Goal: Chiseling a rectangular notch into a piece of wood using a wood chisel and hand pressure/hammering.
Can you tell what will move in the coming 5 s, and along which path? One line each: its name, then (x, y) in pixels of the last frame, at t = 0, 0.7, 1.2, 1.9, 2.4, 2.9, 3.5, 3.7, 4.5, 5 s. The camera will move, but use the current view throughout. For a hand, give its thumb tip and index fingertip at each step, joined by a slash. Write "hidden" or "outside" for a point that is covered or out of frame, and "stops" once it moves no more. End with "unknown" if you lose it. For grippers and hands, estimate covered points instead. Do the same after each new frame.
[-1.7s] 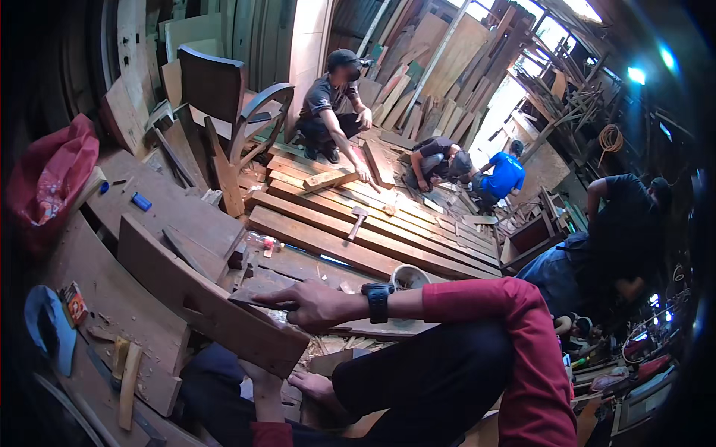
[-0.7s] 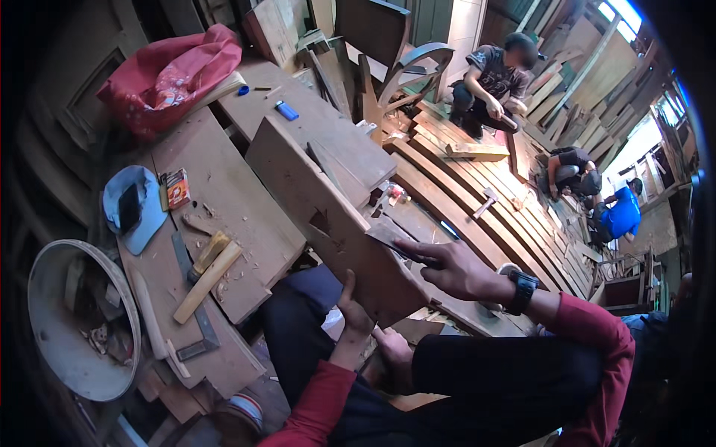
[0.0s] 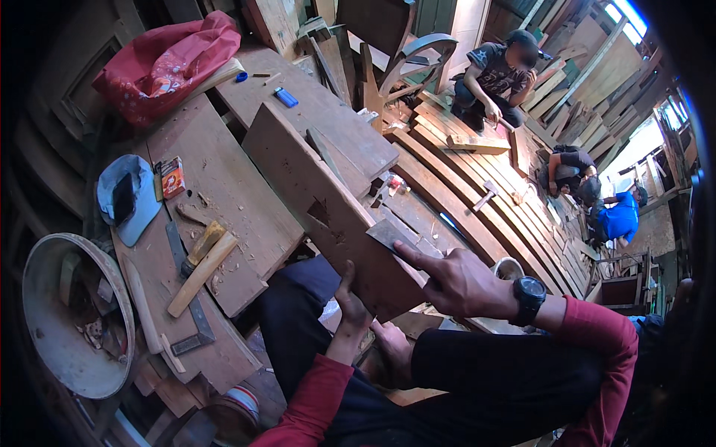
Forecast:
curved wooden board: (330, 216) (329, 212) (322, 217) (312, 212) (313, 210) (323, 217) (331, 212) stops
wide flat metal chisel blade: (390, 239) (387, 237) (380, 235) (373, 230) (371, 231) (387, 252) (407, 264) (405, 264) (385, 244) (384, 241)
left hand: (344, 260)/(367, 248) (344, 261)/(368, 249) (342, 262)/(363, 247) (338, 263)/(356, 250) (339, 264)/(352, 249) (347, 262)/(369, 255) (345, 266)/(366, 255) (342, 268)/(367, 256) (346, 266)/(371, 256) (346, 268)/(364, 257)
right hand: (428, 283)/(399, 241) (419, 288)/(398, 240) (411, 286)/(396, 238) (404, 285)/(383, 237) (407, 284)/(387, 237) (439, 295)/(404, 252) (448, 311)/(416, 266) (447, 309)/(415, 266) (421, 298)/(398, 244) (426, 293)/(396, 243)

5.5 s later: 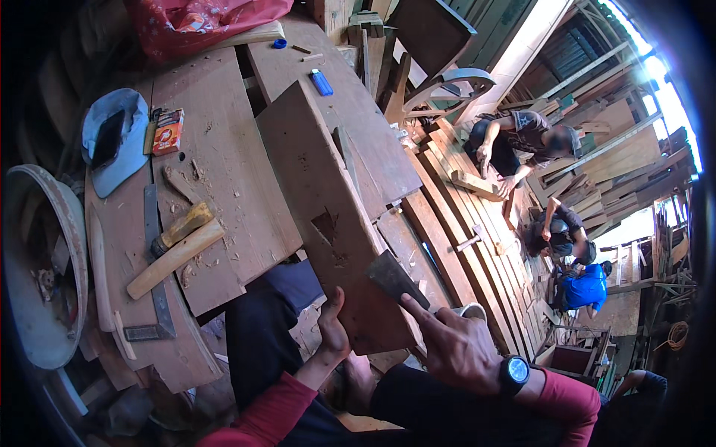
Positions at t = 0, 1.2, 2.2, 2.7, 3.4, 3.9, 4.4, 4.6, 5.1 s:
curved wooden board: (335, 223) (335, 224) (340, 222) (338, 222) (313, 227) (317, 223) stops
wide flat metal chisel blade: (393, 278) (386, 255) (382, 243) (387, 253) (362, 239) (372, 244) (364, 224) (372, 235) (373, 229)
left hand: (333, 285)/(359, 280) (337, 287)/(362, 278) (339, 289)/(362, 278) (338, 287)/(360, 278) (321, 290)/(344, 279) (322, 289)/(342, 279) (327, 293)/(348, 281) (329, 293)/(351, 282) (330, 285)/(350, 274)
right hand: (430, 341)/(410, 293) (417, 323)/(404, 267) (411, 307)/(397, 251) (413, 309)/(401, 260) (386, 305)/(375, 248) (395, 317)/(386, 255) (391, 297)/(383, 238) (401, 306)/(388, 248) (401, 292)/(386, 240)

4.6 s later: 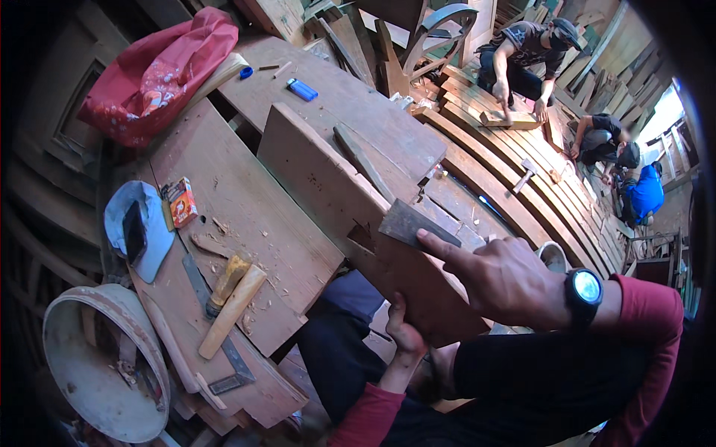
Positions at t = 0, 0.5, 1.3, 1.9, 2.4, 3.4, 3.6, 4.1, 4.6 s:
curved wooden board: (360, 227) (361, 223) (364, 217) (352, 222) (322, 236) (328, 232) (310, 237) (331, 247) (329, 247)
wide flat metal chisel blade: (408, 226) (407, 220) (423, 238) (418, 237) (442, 273) (425, 317) (418, 324) (437, 334) (438, 338)
left hand: (391, 292)/(412, 272) (390, 284)/(409, 264) (386, 279)/(407, 260) (373, 279)/(388, 261) (356, 282)/(384, 287) (385, 268)/(402, 258) (367, 264)/(381, 259) (392, 264)/(408, 264) (396, 262)/(403, 270)
right hand: (461, 290)/(430, 233) (457, 276)/(425, 226) (471, 294)/(437, 245) (479, 273)/(436, 239) (475, 313)/(456, 271) (464, 347)/(436, 318) (456, 352)/(429, 327) (472, 351)/(457, 334) (470, 358)/(456, 341)

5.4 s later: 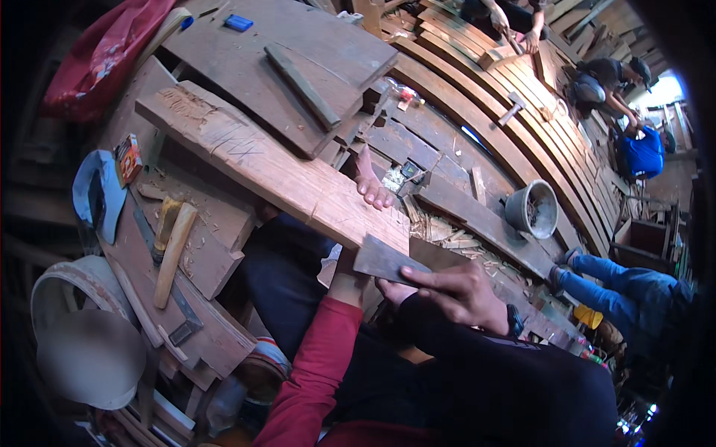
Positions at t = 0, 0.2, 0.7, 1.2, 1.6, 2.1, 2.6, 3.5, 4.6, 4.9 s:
curved wooden board: (275, 175) (277, 176) (274, 170) (281, 170) (281, 167) (287, 165) (287, 169) (307, 159) (316, 152) (309, 155)
wide flat metal chisel blade: (384, 261) (414, 268) (414, 263) (414, 257) (424, 259) (421, 253) (430, 258) (450, 250) (457, 259) (444, 257)
left hand: (346, 186)/(357, 190) (347, 187)/(359, 191) (349, 188)/(358, 190) (356, 186)/(364, 192) (355, 189)/(365, 187) (355, 190)/(369, 191) (354, 189)/(369, 191) (370, 189)/(388, 189) stops
right hand: (430, 293)/(411, 271) (445, 297)/(429, 277) (443, 289)/(432, 270) (445, 283)/(436, 263) (454, 281)/(445, 262) (442, 276)/(432, 255) (459, 281)/(450, 262) (469, 277)/(460, 258) (468, 280)/(455, 261) (469, 280)/(458, 263)

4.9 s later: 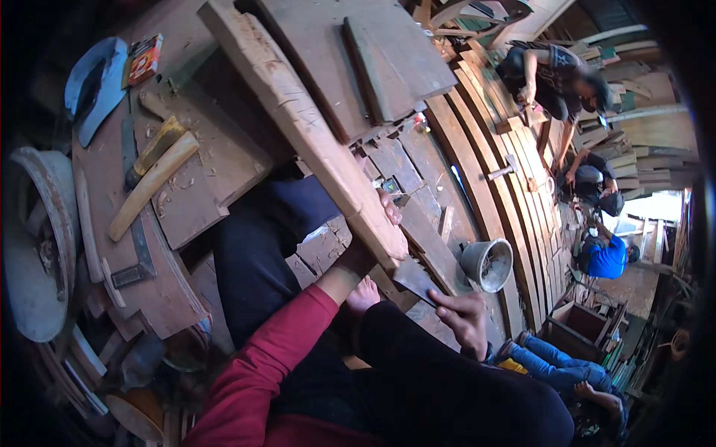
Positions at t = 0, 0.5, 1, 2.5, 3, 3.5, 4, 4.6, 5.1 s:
curved wooden board: (313, 134) (327, 135) (315, 153) (299, 155) (318, 157) (327, 144) (369, 147) (347, 158) (374, 134)
wide flat metal chisel blade: (417, 280) (416, 275) (397, 265) (407, 254) (392, 253) (396, 259) (387, 257) (392, 261) (407, 256)
left hand: (358, 192)/(377, 200) (374, 194)/(390, 203) (360, 195)/(379, 202) (371, 202)/(379, 214) (370, 203)/(374, 215) (361, 196)/(364, 209) (354, 204)/(360, 210) (341, 200)/(348, 206) (333, 187)/(342, 190)
right hand: (434, 308)/(429, 290) (432, 305)/(429, 285) (427, 299)/(420, 279) (439, 300)/(431, 276) (430, 299)/(417, 275) (427, 302)/(421, 280) (416, 299)/(411, 274) (412, 304)/(405, 274) (414, 298)/(413, 268)

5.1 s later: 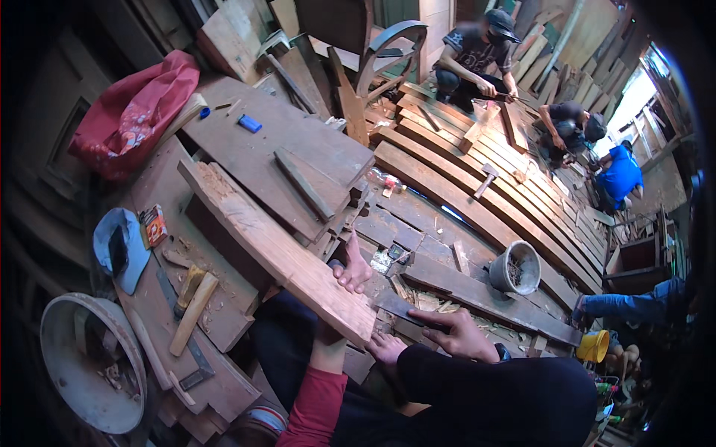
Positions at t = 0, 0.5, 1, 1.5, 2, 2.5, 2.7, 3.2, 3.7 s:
curved wooden board: (275, 255) (232, 257) (216, 252) (238, 245) (252, 249) (261, 251) stops
wide flat metal chisel blade: (399, 306) (396, 310) (395, 311) (389, 315) (403, 329) (445, 273) (453, 279) (454, 274) (451, 281)
left hand: (324, 279)/(331, 278) (310, 271)/(324, 265) (302, 258)/(314, 254) (294, 260)/(311, 252) (308, 272)/(319, 264) (447, 349)/(454, 345) (441, 379)/(452, 371) (386, 355)/(381, 348) (380, 318)/(383, 312)
right hand: (422, 335)/(408, 313) (422, 336)/(410, 316) (418, 336)/(406, 316) (375, 356)/(365, 341) (414, 339)/(399, 316) (454, 298)/(454, 278) (459, 299)/(458, 279) stops

